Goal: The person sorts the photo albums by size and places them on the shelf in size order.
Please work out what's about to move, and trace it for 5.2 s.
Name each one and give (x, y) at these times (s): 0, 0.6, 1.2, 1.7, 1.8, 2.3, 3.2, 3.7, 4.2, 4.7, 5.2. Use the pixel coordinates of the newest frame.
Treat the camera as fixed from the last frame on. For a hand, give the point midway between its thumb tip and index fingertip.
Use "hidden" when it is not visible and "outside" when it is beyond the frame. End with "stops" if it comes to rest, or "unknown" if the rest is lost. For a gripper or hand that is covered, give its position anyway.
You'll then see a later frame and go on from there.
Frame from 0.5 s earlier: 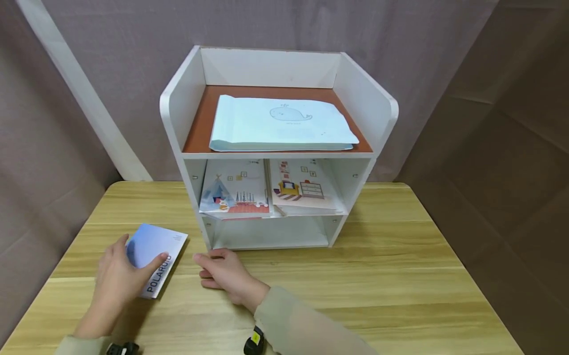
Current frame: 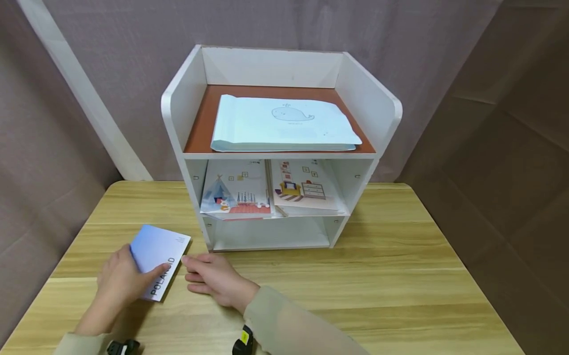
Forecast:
small blue and white Polaroid photo album: (158, 259) (167, 270) (165, 276) (167, 278) (169, 280) (187, 291) (230, 282) (252, 268) (261, 251) (263, 247) (261, 244)
left hand: (160, 256) (165, 264) (164, 269) (164, 271) (163, 271) (172, 285) (216, 274) (236, 266) (250, 263) stops
right hand: (197, 258) (195, 262) (195, 267) (198, 268) (201, 270) (219, 276) (259, 268) (281, 259) (291, 247) (292, 247) (287, 260)

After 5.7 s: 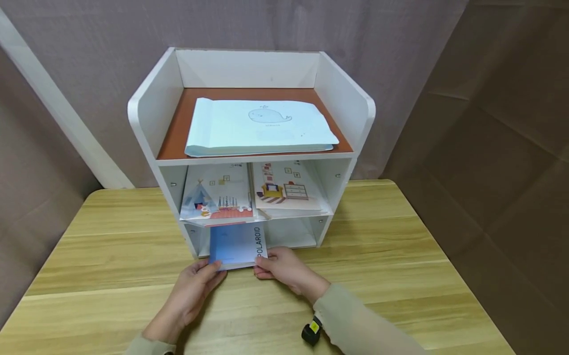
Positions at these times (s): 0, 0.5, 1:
small blue and white Polaroid photo album: (237, 242) (228, 239) (226, 239)

